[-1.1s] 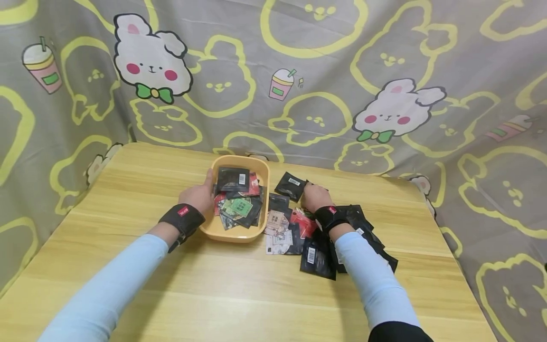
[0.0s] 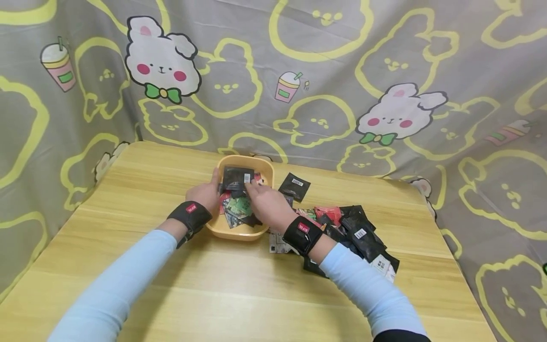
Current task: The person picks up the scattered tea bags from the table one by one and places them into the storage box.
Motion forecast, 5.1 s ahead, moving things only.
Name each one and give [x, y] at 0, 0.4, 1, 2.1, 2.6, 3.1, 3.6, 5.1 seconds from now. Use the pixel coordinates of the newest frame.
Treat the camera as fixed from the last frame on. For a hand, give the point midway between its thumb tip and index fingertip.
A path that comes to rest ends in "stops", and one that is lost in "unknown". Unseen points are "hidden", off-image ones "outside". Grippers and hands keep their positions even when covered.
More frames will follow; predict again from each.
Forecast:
black tea bag with barcode: [294, 186] [294, 186] [294, 186] [297, 185] [270, 183] [234, 205] stops
black tea bag with barcode: [361, 236] [361, 236] [361, 236] [361, 236] [361, 236] [361, 236] [361, 236] [331, 217]
right hand: [252, 193] [248, 203] [285, 178] [307, 185] [282, 186] [238, 206] [281, 211] [344, 221]

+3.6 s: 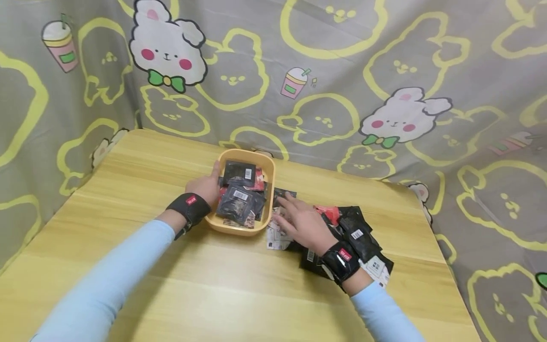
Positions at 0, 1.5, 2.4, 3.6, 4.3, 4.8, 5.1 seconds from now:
black tea bag with barcode: [357, 236] [331, 217] [229, 206] [232, 211] stops
black tea bag with barcode: hidden hidden hidden [348, 225] [346, 217] [286, 186] [250, 192]
right hand: [282, 208] [344, 221] [237, 209] [354, 224] [358, 214] [295, 188] [260, 186]

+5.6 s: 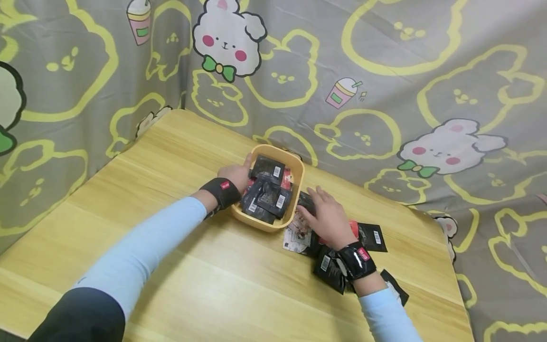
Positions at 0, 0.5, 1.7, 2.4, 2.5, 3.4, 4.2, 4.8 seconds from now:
black tea bag with barcode: [372, 237] [369, 232] [312, 187] [272, 185] stops
pink patterned tea bag: [299, 225] [299, 225] [299, 225] [299, 225] [299, 225] [298, 220] [332, 210] [267, 193]
right hand: [309, 198] [371, 229] [325, 191] [300, 191] [310, 196] [306, 222] [345, 214] [278, 186]

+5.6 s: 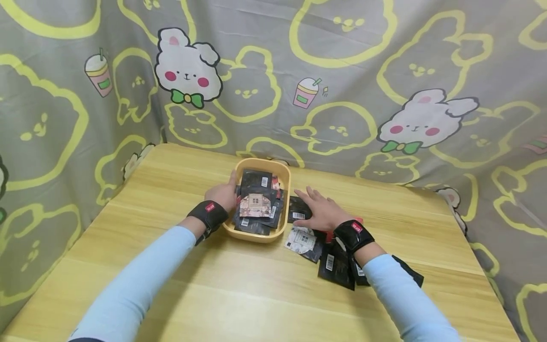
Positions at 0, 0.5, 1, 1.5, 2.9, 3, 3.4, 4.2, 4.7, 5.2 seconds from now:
black tea bag with barcode: [298, 210] [297, 208] [304, 186] [265, 183] [258, 180] stops
white and black tea bag: [303, 242] [303, 242] [303, 242] [303, 242] [302, 232] [306, 226] [298, 193] [250, 198] stops
right hand: [300, 207] [297, 209] [313, 192] [276, 179] [311, 233] [315, 228] [306, 198] [277, 210] [326, 225] [354, 257]

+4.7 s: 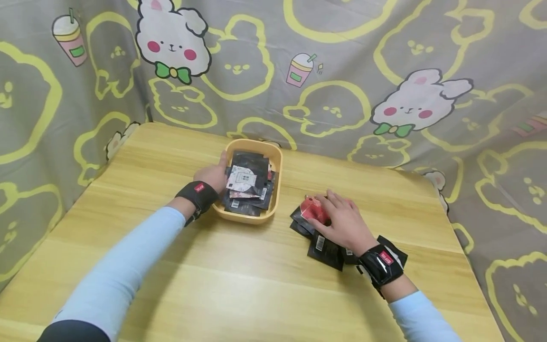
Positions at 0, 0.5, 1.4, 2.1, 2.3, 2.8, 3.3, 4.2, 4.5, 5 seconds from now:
black tea bag with barcode: [352, 254] [352, 245] [337, 224] [260, 170] [246, 170] stops
white and black tea bag: [394, 254] [394, 254] [394, 254] [394, 254] [394, 254] [394, 254] [383, 246] [373, 239] [379, 237] [368, 195]
right hand: [318, 209] [345, 240] [352, 226] [267, 167] [248, 171] [258, 183] [322, 200] [374, 239] [383, 240] [375, 200]

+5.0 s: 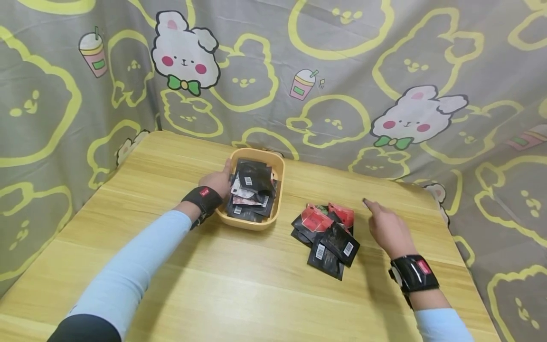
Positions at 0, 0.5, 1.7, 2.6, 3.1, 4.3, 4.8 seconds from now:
white and black tea bag: [367, 202] [275, 169] [260, 178] [260, 178] [260, 178] hidden hidden
black tea bag with barcode: [342, 244] hidden [335, 236] [335, 214] [271, 174] [264, 181] [264, 181]
black tea bag with barcode: [327, 257] [327, 257] [327, 257] [327, 257] [327, 257] [337, 251] [340, 250]
right hand: [375, 208] [286, 169] [335, 237] [344, 215] [280, 176] [338, 247] [339, 251]

